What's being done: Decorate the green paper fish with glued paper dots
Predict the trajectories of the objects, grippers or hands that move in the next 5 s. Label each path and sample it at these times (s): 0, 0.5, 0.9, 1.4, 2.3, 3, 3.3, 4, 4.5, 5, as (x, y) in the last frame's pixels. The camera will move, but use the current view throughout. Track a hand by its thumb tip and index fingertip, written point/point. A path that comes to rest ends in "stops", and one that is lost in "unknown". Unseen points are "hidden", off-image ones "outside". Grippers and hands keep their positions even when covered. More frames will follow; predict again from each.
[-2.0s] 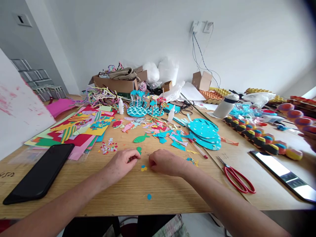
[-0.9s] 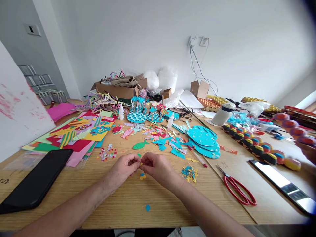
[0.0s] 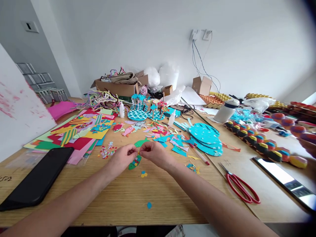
left hand: (138, 153)/(138, 156) (129, 159)/(132, 161) (129, 159)/(133, 160) (129, 159)/(133, 160) (130, 158)/(136, 156) (130, 159)/(135, 157) stops
right hand: (141, 153)/(141, 156) (139, 155)/(137, 157) stops

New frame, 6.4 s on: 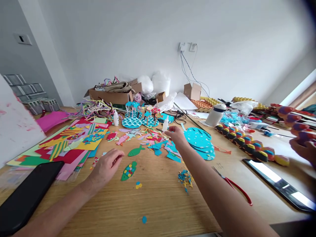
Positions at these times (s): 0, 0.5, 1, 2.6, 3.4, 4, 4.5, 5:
small white glue bottle: (165, 124) (164, 125) (160, 122) (137, 153) (135, 155) (132, 156) (134, 153) (135, 153)
left hand: (121, 159)/(125, 160) (119, 162)/(124, 162) (118, 162)/(124, 163) (122, 183)/(132, 178) (126, 188)/(133, 176) (128, 187)/(135, 174) stops
right hand: (164, 133)/(166, 130) (162, 130)/(164, 129) (159, 127)/(161, 126) (133, 157)/(136, 152) (129, 159)/(136, 155) (128, 161)/(134, 158) (128, 160)/(133, 154) unknown

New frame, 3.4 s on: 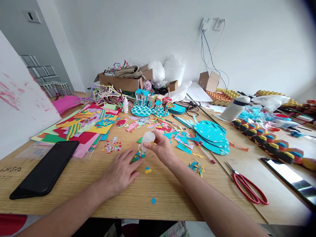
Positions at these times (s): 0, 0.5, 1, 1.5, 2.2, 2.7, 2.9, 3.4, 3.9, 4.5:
small white glue bottle: (147, 141) (144, 142) (146, 140) (147, 139) (150, 138) (144, 143) (144, 142) (156, 136) (148, 141) (143, 146)

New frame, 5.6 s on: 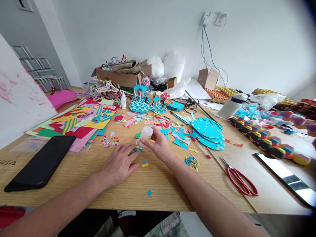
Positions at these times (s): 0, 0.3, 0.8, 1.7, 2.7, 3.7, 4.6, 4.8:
small white glue bottle: (146, 135) (141, 136) (141, 134) (144, 133) (147, 133) (147, 132) (153, 128) (147, 133)
right hand: (140, 140)/(145, 135) (136, 142)/(143, 139) (136, 138)/(143, 136) (138, 138)/(143, 134) (142, 134)/(146, 132) (141, 137)/(146, 132) (150, 128)/(152, 125) (142, 135)/(146, 131)

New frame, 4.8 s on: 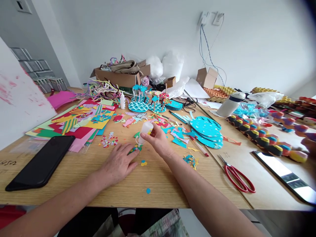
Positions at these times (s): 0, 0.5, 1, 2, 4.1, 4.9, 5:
small white glue bottle: (146, 132) (140, 134) (138, 133) (158, 125) (174, 111) stops
right hand: (141, 134)/(145, 130) (135, 139)/(141, 136) (133, 137)/(141, 137) (162, 119)/(162, 121) (171, 117)/(172, 115) (143, 148)/(134, 150) (143, 149)/(135, 151)

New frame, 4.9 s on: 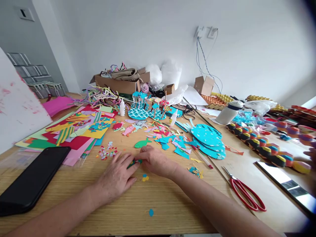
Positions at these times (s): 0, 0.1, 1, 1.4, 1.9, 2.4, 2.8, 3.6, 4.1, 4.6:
left hand: (135, 176)/(140, 164) (135, 177)/(140, 164) (131, 176)/(139, 163) (130, 165)/(136, 157) (127, 161)/(138, 158) (128, 163)/(138, 152) (120, 152)/(125, 147) (102, 155)/(105, 159) stops
right hand: (144, 160)/(135, 162) (144, 161)/(135, 163) (147, 159)/(139, 162) (144, 159)/(137, 161) (146, 159)/(135, 159) (143, 160)/(133, 161) (151, 150)/(143, 151) (153, 149)/(146, 151) (154, 148)/(148, 150) (156, 148)/(148, 150)

